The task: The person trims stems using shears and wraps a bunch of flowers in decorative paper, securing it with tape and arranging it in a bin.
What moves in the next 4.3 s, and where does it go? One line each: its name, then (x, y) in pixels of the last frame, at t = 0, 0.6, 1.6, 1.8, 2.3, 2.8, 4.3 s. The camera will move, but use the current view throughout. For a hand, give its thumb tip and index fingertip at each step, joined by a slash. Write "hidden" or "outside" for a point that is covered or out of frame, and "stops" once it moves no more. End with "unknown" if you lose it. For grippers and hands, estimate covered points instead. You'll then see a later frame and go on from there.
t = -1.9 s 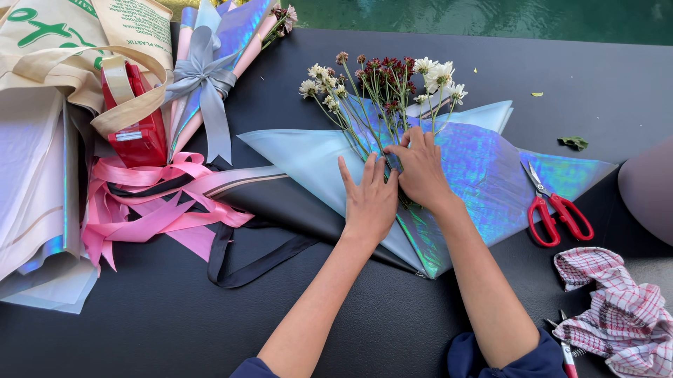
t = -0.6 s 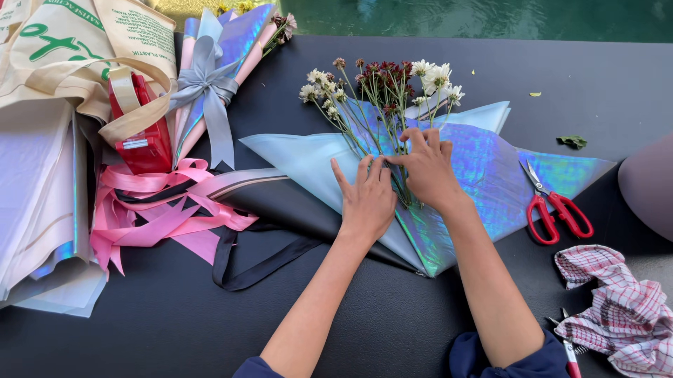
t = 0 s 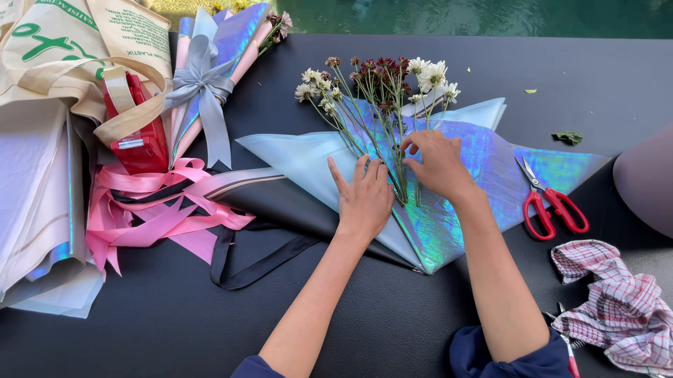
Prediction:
piece of clear tape: hidden hidden hidden hidden (152, 154) (136, 159) (407, 128)
left hand: (388, 184)/(384, 171) (388, 183)/(393, 163) (117, 173)/(129, 149) (114, 172)/(129, 147) (127, 171)/(138, 154) (132, 171)/(137, 153) (412, 201)/(400, 169)
right hand: (407, 164)/(403, 152) (431, 148)/(411, 136) (147, 130)/(152, 131) (134, 130)/(139, 134) (154, 153)/(156, 155) (141, 155)/(149, 142) (412, 144)/(408, 116)

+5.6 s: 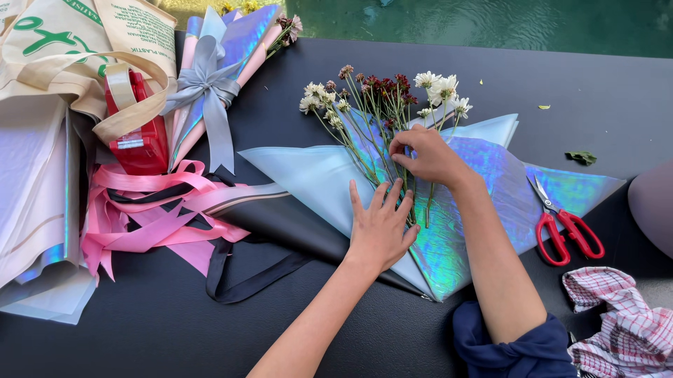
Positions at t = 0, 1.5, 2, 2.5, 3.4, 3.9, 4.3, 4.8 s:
left hand: (417, 225)/(410, 196) (418, 224)/(410, 196) (417, 224)/(410, 197) (416, 226)/(411, 195) (417, 225)/(411, 194) (418, 224)/(411, 194) (420, 223)/(423, 211) (439, 250)/(435, 209)
right hand: (390, 156)/(394, 157) (398, 154)/(392, 154) (396, 150)/(384, 130) (391, 161)/(384, 131) (388, 149)/(388, 128) (402, 156)/(397, 152) (448, 184)/(442, 179) (456, 228)/(437, 211)

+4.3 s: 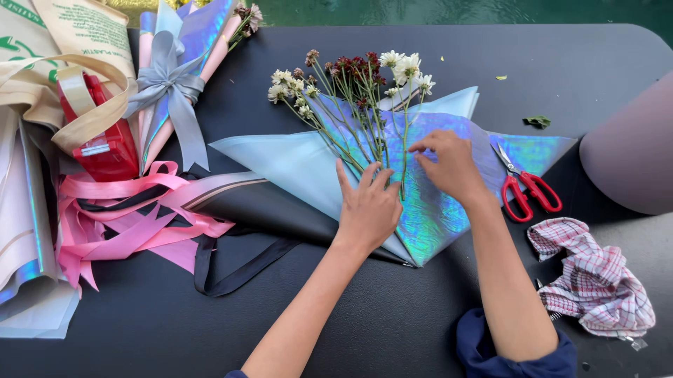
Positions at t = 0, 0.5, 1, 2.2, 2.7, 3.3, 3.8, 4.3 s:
red-handled scissors: (519, 183) (519, 183) (519, 183) (548, 204) (544, 204) (545, 213) (563, 217) (567, 225)
iridescent blue wrapping paper: (426, 191) (426, 191) (426, 191) (426, 191) (426, 191) (426, 191) (426, 191) (570, 202)
left hand: (395, 197)/(397, 186) (415, 220)/(407, 182) (422, 217)/(409, 186) (430, 227)/(410, 195) (434, 228)/(414, 196) (463, 246)/(456, 206) stops
right hand: (418, 158)/(412, 154) (429, 198)/(410, 184) (440, 186)/(432, 170) (525, 212)/(565, 202) (523, 206)/(567, 210) (517, 208)/(558, 216) (518, 207)/(561, 214) (485, 198)/(509, 197)

